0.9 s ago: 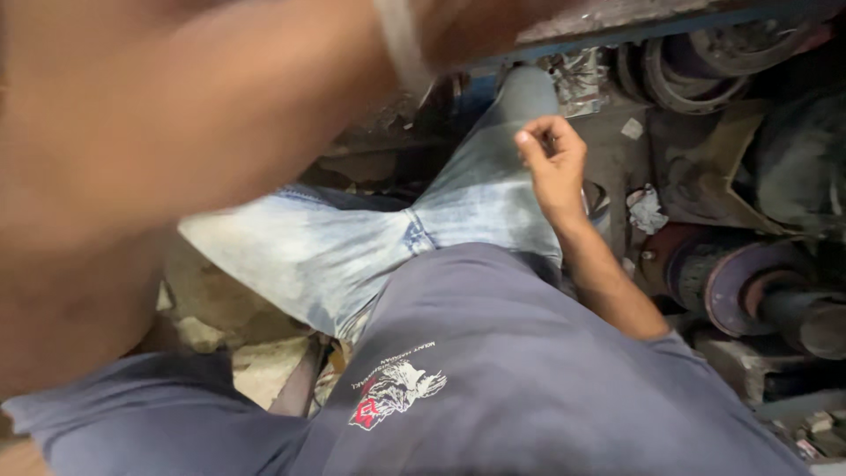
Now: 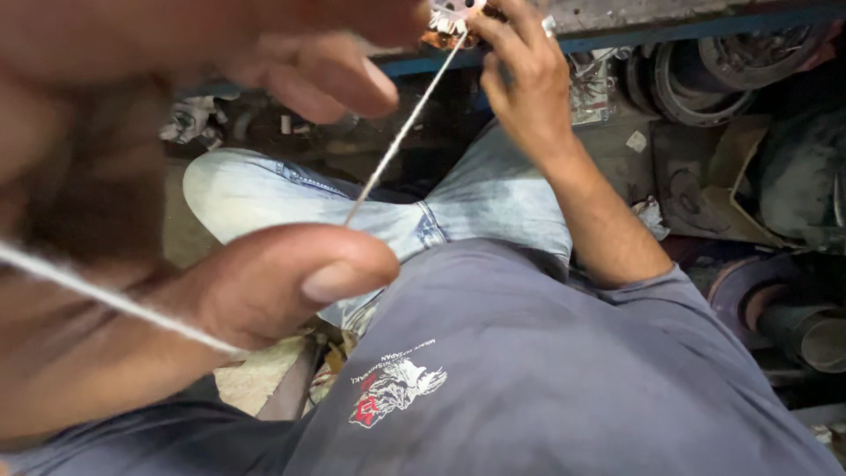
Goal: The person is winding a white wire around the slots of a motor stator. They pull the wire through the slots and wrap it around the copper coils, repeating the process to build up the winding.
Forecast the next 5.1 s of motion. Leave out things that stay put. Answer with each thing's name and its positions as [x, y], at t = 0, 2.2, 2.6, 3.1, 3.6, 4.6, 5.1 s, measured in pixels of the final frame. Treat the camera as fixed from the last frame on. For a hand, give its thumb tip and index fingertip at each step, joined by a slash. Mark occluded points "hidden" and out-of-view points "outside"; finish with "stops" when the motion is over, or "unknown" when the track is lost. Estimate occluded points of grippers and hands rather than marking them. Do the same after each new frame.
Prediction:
white wire: [390, 152] [613, 172] [606, 168] [566, 122] [508, 91] [499, 112] [492, 141]
round motor stator with copper coils: [453, 19] [510, 39] [507, 40] [511, 37] [475, 4] outside outside
left hand: [386, 272]/[363, 277] [503, 43]/[500, 36] [483, 75]/[492, 38] [484, 80]/[495, 28] [474, 72]/[494, 26] [478, 69]/[488, 28] [474, 54]/[480, 12]
right hand: [493, 57]/[483, 19] [712, 276]/[717, 282] [725, 272]/[746, 269] [616, 150]/[635, 136] [508, 113]/[499, 120] [540, 92]/[519, 117] [521, 186]/[517, 207]

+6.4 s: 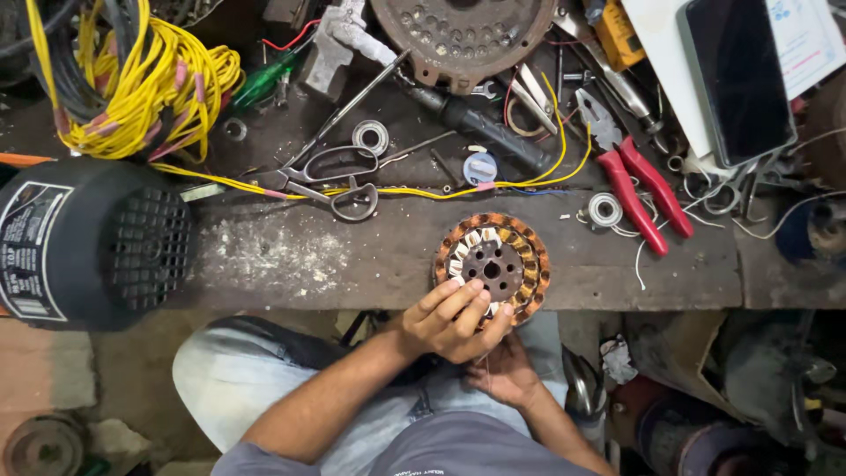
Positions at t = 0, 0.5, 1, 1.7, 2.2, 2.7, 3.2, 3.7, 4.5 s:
white wire: [486, 357] [495, 310] [494, 299] [494, 315] [492, 322] [472, 307] [535, 391] [542, 311] [476, 287]
round motor stator with copper coils: [492, 268] [509, 264] [511, 261] [499, 248] [501, 247] [505, 252] [499, 241] stops
left hand: [502, 314]/[508, 305] [531, 341]/[522, 302] [511, 314]/[530, 299] [517, 315]/[512, 286] [515, 310]/[516, 288] [526, 328]/[520, 289] [500, 294]/[509, 269] [501, 298]/[512, 276] [502, 304]/[504, 287]
right hand: [510, 324]/[480, 338] [514, 312]/[485, 333] [510, 315]/[497, 345] [512, 311]/[490, 334] [516, 311]/[486, 330] [508, 312]/[475, 326] outside [513, 327]/[531, 298] [443, 322]/[449, 309]

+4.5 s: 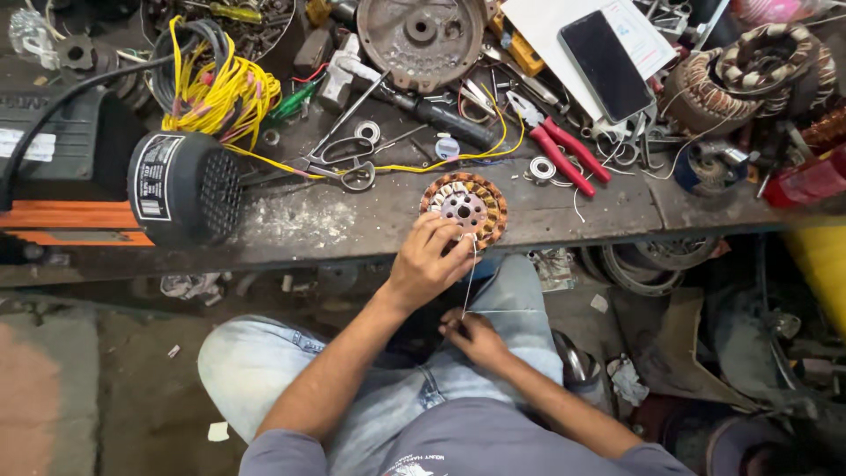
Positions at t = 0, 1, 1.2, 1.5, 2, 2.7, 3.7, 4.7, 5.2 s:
white wire: [467, 297] [480, 302] [540, 271] [529, 260] [475, 299] [478, 293] [500, 290] [479, 301] [484, 306]
left hand: [475, 263]/[471, 239] [473, 268]/[472, 241] [475, 270]/[475, 240] [474, 269]/[474, 241] [472, 271]/[473, 243] [477, 274]/[479, 248] [473, 272]/[472, 248] [498, 334]/[502, 318] [487, 336]/[491, 318]
right hand: [443, 331]/[447, 322] [517, 323]/[480, 297] [583, 286]/[590, 238] [537, 275]/[563, 245] [462, 330]/[472, 319] [454, 316]/[467, 304] [495, 314]/[505, 284] [509, 340]/[495, 337] [508, 342]/[492, 337]

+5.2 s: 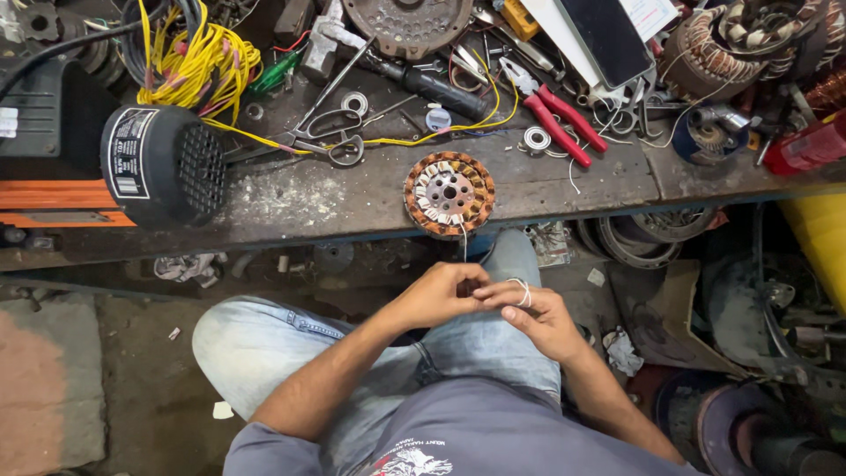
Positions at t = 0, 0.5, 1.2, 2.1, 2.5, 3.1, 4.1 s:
white wire: [478, 275] [491, 273] [479, 299] [466, 262] [477, 287] [474, 284] [480, 269]
left hand: [482, 305]/[486, 287] [468, 269]/[469, 268] [450, 293]/[461, 241] [489, 323]/[500, 275] [486, 314]/[484, 302] [487, 314]/[478, 310] [401, 280]/[393, 274]
right hand: [503, 311]/[486, 306] [533, 291]/[515, 287] [535, 305]/[528, 318] [497, 313]/[505, 317] [486, 326]/[481, 314] [480, 337]/[489, 329] [606, 261]/[596, 252]

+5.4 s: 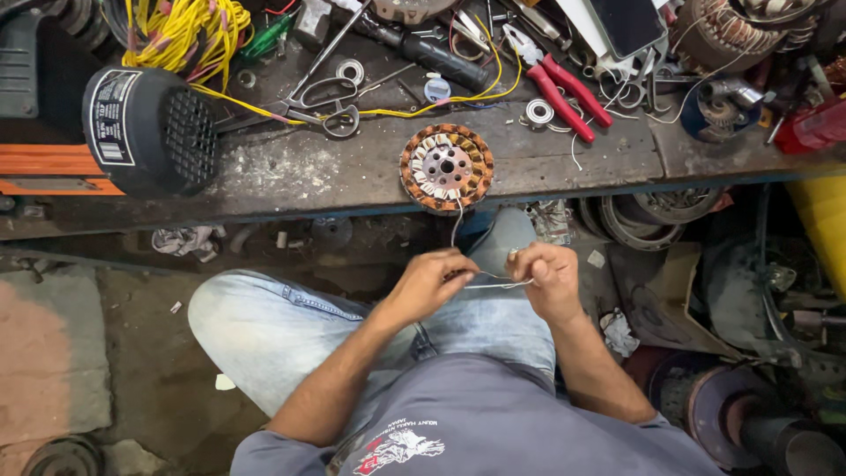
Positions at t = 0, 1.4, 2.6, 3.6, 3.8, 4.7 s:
white wire: [482, 283] [462, 253] [526, 244] [505, 188] [507, 187] [463, 188]
left hand: [468, 279]/[475, 272] [454, 259]/[452, 254] [480, 200]/[474, 191] [473, 218]/[474, 193] [473, 218]/[471, 193] [450, 198]/[446, 191]
right hand: [535, 267]/[519, 276] [502, 272]/[495, 264] [555, 204]/[559, 197] [507, 163]/[507, 156] [507, 161]/[507, 156] [478, 153]/[477, 152]

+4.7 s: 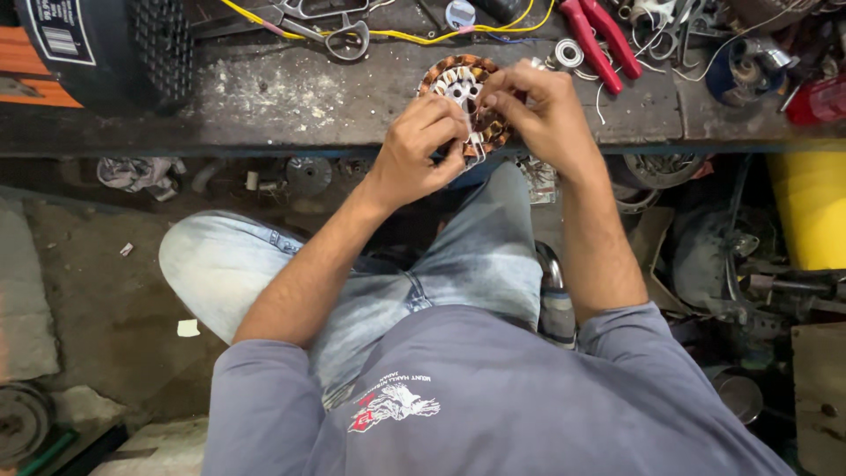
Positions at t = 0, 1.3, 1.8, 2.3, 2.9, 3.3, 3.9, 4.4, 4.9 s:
white wire: [473, 136] [470, 130] [464, 130] [471, 124] [472, 124] [468, 122] [475, 132] [468, 124] [462, 153]
left hand: [459, 145]/[458, 137] [473, 155]/[463, 144] [475, 159]/[472, 145] [479, 158]/[476, 146] [483, 156]/[474, 147] [479, 154]/[470, 146] [472, 163]/[472, 148] stops
right hand: [491, 98]/[490, 96] [483, 110]/[487, 106] [480, 111]/[485, 107] [481, 109]/[492, 112] [476, 110]/[482, 108] [476, 104]/[484, 109] [478, 109]/[483, 106] [482, 99]/[479, 93] [481, 101]/[477, 90]

